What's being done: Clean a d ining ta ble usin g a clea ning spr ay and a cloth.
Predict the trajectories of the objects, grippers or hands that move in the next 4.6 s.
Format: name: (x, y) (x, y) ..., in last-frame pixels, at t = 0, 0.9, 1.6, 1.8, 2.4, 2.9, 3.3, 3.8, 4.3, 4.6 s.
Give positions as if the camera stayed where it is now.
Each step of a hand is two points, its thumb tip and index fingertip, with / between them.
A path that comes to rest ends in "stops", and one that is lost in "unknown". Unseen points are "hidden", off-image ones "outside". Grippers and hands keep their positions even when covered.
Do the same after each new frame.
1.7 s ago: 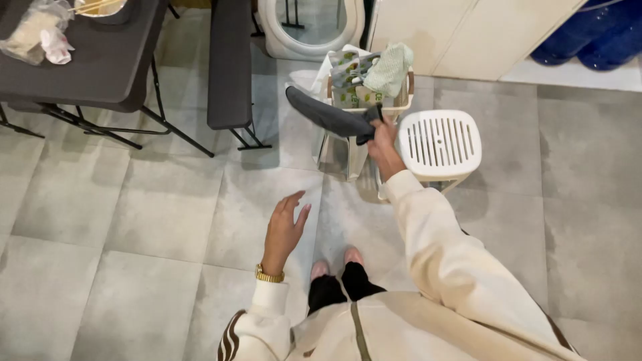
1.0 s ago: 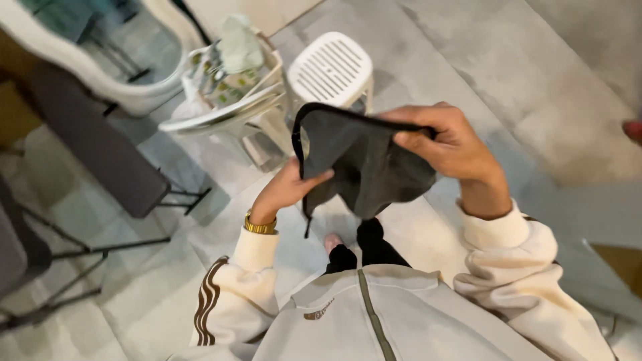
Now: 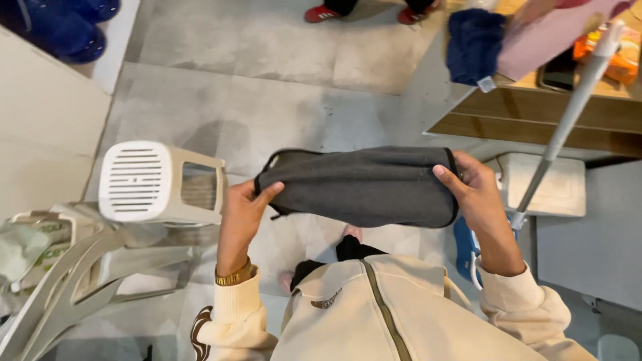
dark gray cloth: (359, 186) (452, 149) (404, 158) (422, 146) (427, 119) (312, 145) (237, 205) (140, 272) outside (167, 294)
navy blue cloth: (473, 45) (473, 45) (473, 45) (524, 76) (540, 24) (358, 44) (243, 115) (162, 183) outside outside
left hand: (279, 184)/(277, 190) (421, 170)/(404, 141) (392, 132)/(398, 139) (425, 110)/(418, 127) (447, 88)/(468, 74) (348, 104)/(345, 90) (252, 162)/(246, 125) (105, 230)/(108, 224) outside (132, 279)/(126, 273)
right hand: (438, 167)/(439, 151) (497, 160)/(492, 164) (499, 93)/(515, 85) (486, 96)/(496, 106) (501, 92)/(498, 85) (362, 53)/(350, 48) (225, 113)/(210, 115) (203, 150)/(202, 143) outside (164, 172)/(160, 174)

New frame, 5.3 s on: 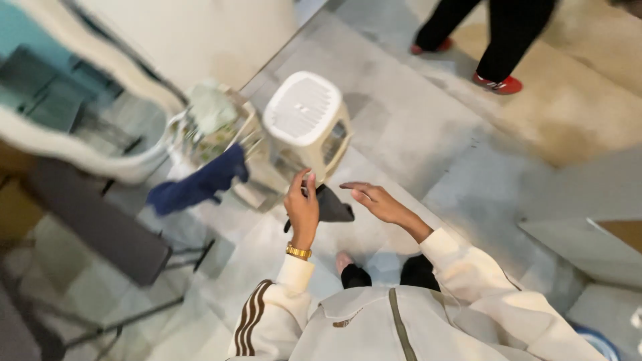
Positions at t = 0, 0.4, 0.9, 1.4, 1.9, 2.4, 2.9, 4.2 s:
dark gray cloth: (332, 207) (555, 287) outside outside outside outside outside outside
left hand: (312, 174)/(310, 168) (522, 259)/(516, 209) outside outside outside outside outside outside
right hand: (350, 189)/(341, 187) (497, 256)/(498, 258) outside outside outside outside outside outside

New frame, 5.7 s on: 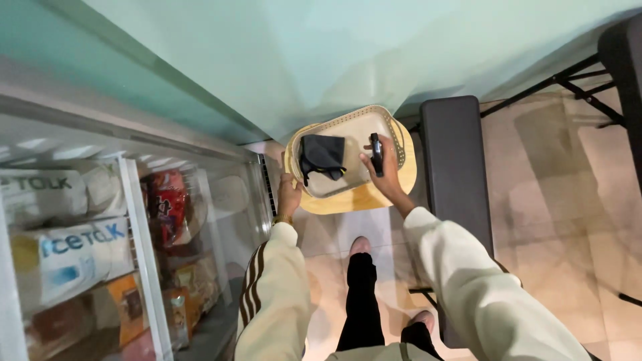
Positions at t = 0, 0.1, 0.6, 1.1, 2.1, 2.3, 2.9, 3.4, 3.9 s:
spray bottle with black trigger: (374, 158) (375, 157) (370, 169) (581, 305) stops
beige plastic basket tray: (346, 151) (345, 153) (340, 162) (349, 166) (441, 293) (496, 359) outside outside outside
left hand: (301, 182)/(292, 175) (300, 179)/(288, 173) (299, 184)/(300, 191) (300, 185)/(302, 188) (368, 244)/(360, 250) (422, 285)/(410, 290) outside outside outside
right hand: (360, 153)/(373, 136) (359, 152)/(375, 132) (363, 190)/(371, 147) (400, 166)/(408, 150) (475, 333)/(488, 326) outside outside outside outside

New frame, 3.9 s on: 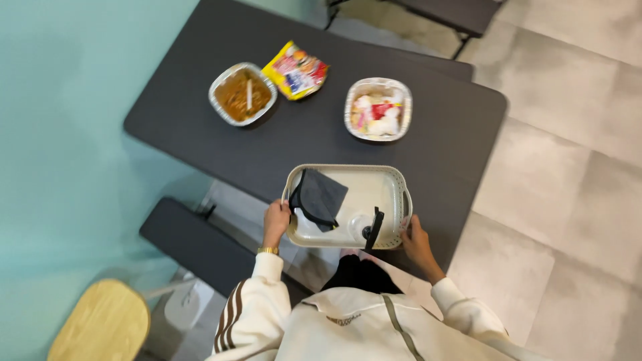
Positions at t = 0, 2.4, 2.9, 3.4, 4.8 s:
beige plastic basket tray: (347, 207) (329, 170) (319, 157) (324, 156) (324, 156)
left hand: (284, 200)/(288, 210) (273, 159)/(277, 168) (269, 146)/(273, 151) (257, 144)/(264, 145) (246, 2)/(241, 7)

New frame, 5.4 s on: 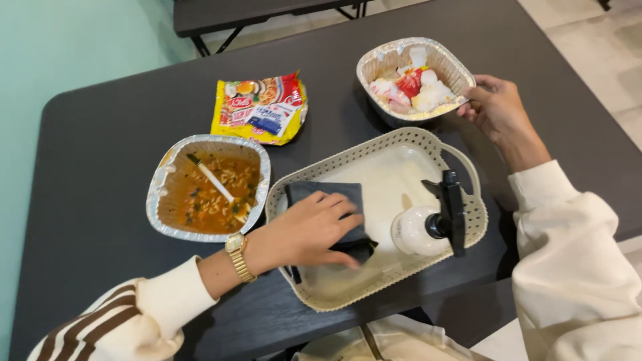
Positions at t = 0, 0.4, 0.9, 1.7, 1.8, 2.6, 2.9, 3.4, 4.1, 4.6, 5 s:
dark gray cloth: (331, 216) (331, 216) (331, 216) (331, 216) (331, 216) (116, 282) (159, 279) stops
spray bottle with black trigger: (425, 229) (427, 219) (327, 172) (158, 259) (157, 260) (88, 322) (74, 327) (83, 307) stops
beige plastic basket tray: (376, 219) (376, 219) (376, 219) (376, 219) (376, 219) (376, 219) (376, 219) (376, 219) (355, 216) (376, 144) (368, 126)
foil container with used tissues and wrappers: (415, 80) (436, 78) (461, 85) (374, 178) stops
foil container with noodle soup and fork: (209, 188) (209, 188) (209, 188) (209, 188) (209, 188) (209, 188) (209, 188) (199, 183) (226, 159) (267, 74) (313, 78)
left hand: (356, 253)/(363, 217) (441, 238)/(432, 213) (329, 188)/(334, 160) (136, 280)/(133, 250) (135, 276)/(134, 250) (43, 346)/(42, 328) (17, 354)/(12, 340) outside (312, 297)/(313, 281) (337, 209)/(337, 212) (321, 172)/(305, 162)
right hand: (462, 90)/(462, 84) (482, 99)/(484, 88) (519, 121)/(520, 107) (457, 218)/(457, 215) (364, 260)/(366, 221) (127, 289)/(62, 284) (181, 295)/(152, 285) (246, 142)/(250, 148) (278, 133)/(281, 135) (332, 65)/(334, 69) (374, 70)/(371, 70)

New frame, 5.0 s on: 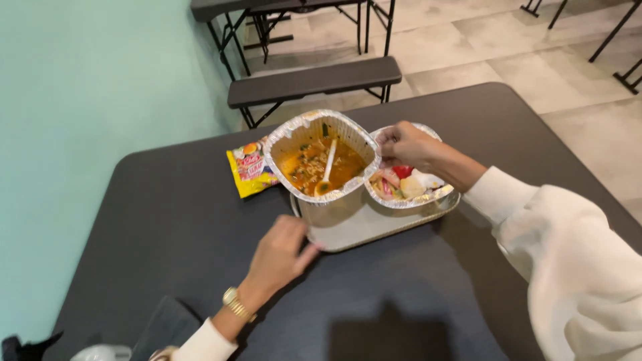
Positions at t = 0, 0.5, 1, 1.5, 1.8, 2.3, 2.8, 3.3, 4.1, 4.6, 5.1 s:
foil container with used tissues and wrappers: (409, 172) (409, 172) (409, 172) (397, 163) (400, 169) (410, 217) stops
foil container with noodle soup and fork: (322, 156) (323, 171) (311, 181) (307, 191) (318, 181) (393, 165) (407, 171) stops
yellow and red noodle packet: (251, 167) (251, 167) (251, 167) (251, 167) (251, 167) (251, 167) (251, 167) (251, 167) (251, 167) (258, 155) (258, 158)
left hand: (321, 245)/(308, 234) (266, 197)/(281, 200) (267, 200)/(268, 207) (266, 207)/(268, 214) (276, 197)/(283, 197) (358, 173)/(362, 177) (365, 179)/(365, 189) (357, 179)/(364, 188) (315, 163)/(321, 173) (248, 181)/(227, 173) (237, 178)/(208, 173)
right hand: (377, 150)/(375, 150) (375, 169)/(374, 167) (373, 175)/(366, 180) (443, 162)/(447, 160) (444, 168)/(449, 161) (452, 184)/(453, 171) (457, 180)/(453, 171) (461, 179)/(457, 168) (462, 181)/(459, 169) stops

